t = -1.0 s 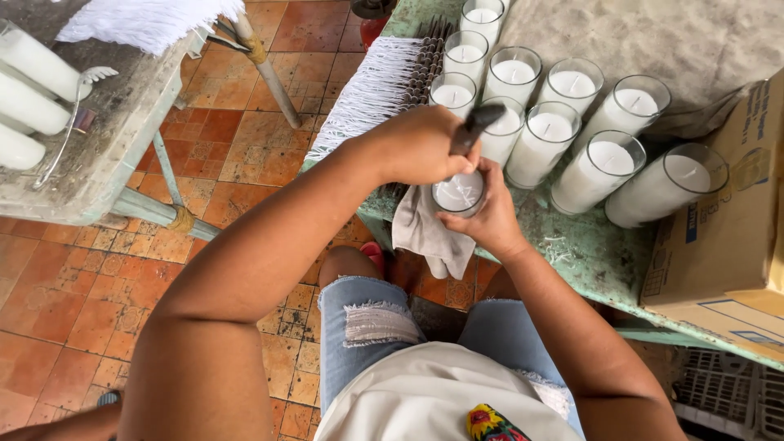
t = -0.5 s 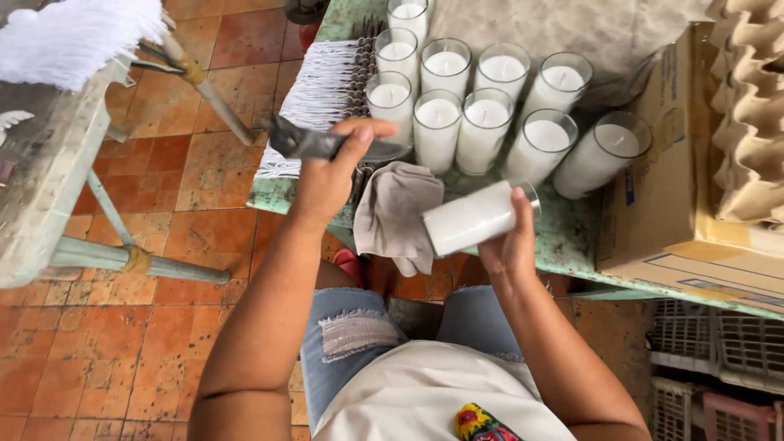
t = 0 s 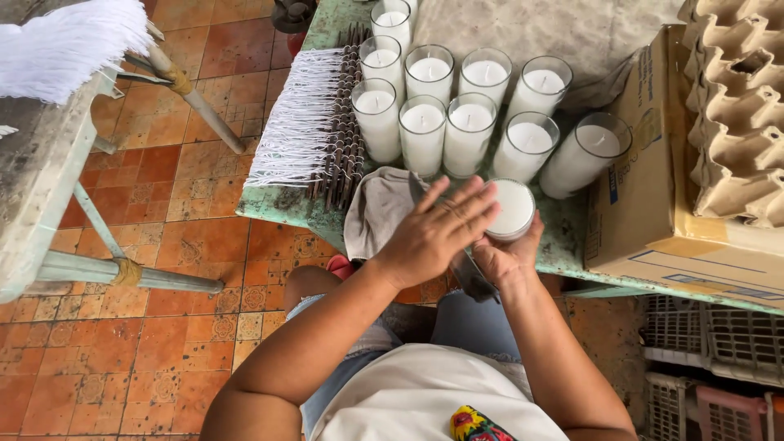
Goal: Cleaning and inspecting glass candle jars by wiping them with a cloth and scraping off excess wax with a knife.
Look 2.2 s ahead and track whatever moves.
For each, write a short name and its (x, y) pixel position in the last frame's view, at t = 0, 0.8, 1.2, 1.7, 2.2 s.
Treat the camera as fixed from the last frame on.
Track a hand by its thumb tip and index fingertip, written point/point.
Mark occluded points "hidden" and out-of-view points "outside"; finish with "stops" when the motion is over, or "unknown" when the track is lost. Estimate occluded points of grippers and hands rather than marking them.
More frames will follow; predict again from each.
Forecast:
knife with dark handle: (456, 255) (287, 211) (338, 260) (273, 226) (280, 227)
glass jar with white candle: (506, 213) (445, 215) (400, 195) (411, 179) (406, 181)
left hand: (472, 226)/(504, 204) (288, 190)/(290, 153) (363, 245)/(368, 229) (288, 204)/(304, 190) (293, 203)/(311, 194)
right hand: (537, 209)/(495, 205) (482, 184)/(464, 180) (372, 215)/(409, 162) (378, 198)/(430, 150) (394, 201)/(409, 159)

